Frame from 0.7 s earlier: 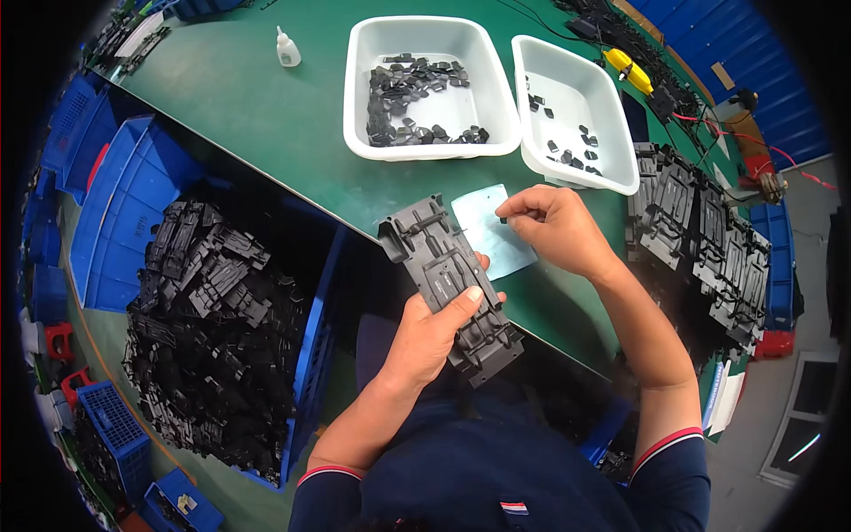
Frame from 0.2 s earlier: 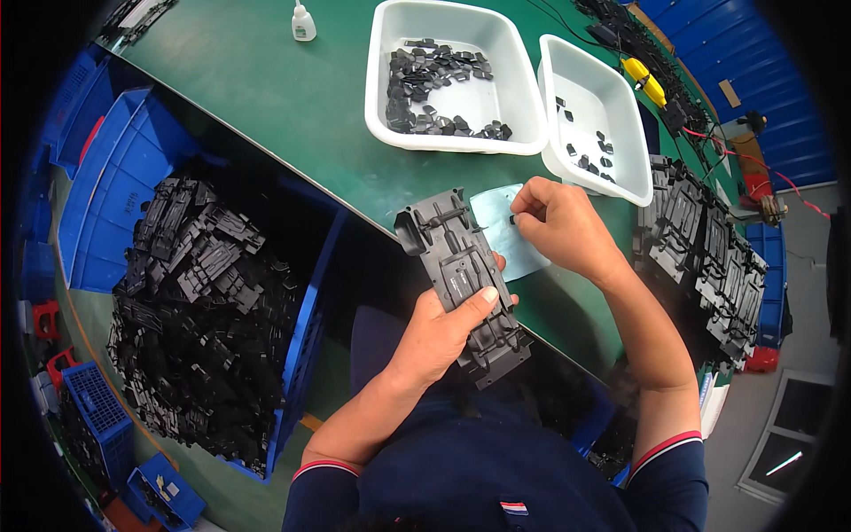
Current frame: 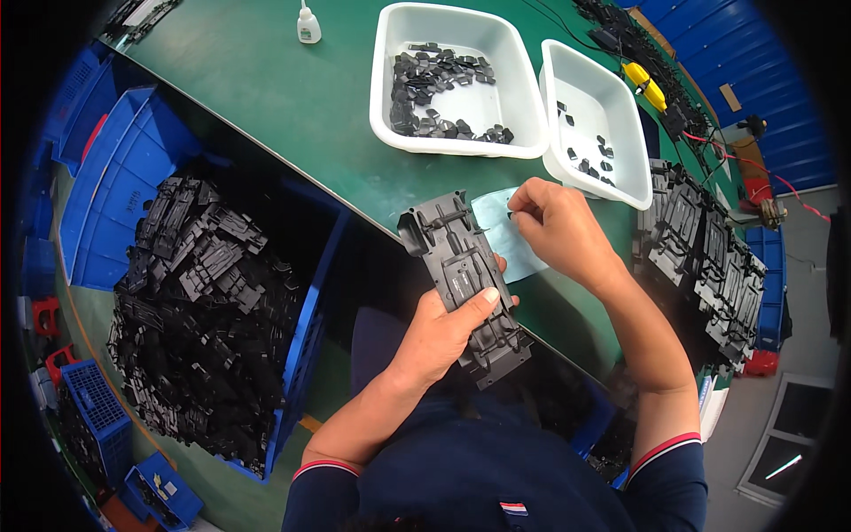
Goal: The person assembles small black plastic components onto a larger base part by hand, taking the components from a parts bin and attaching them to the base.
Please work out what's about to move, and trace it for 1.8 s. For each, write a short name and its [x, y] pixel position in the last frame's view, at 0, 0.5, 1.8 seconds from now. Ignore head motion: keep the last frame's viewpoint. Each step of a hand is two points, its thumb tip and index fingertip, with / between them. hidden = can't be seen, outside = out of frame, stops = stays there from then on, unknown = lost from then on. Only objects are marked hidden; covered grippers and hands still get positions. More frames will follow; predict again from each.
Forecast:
black plastic chassis base: [464, 283] [492, 297] [536, 299]
small black plastic component: [511, 215] [549, 288] [534, 339]
left hand: [497, 292]/[497, 265] [523, 312]/[527, 277] [537, 345]/[541, 332]
right hand: [526, 216]/[522, 212] [560, 302]/[559, 294] [548, 348]/[550, 344]

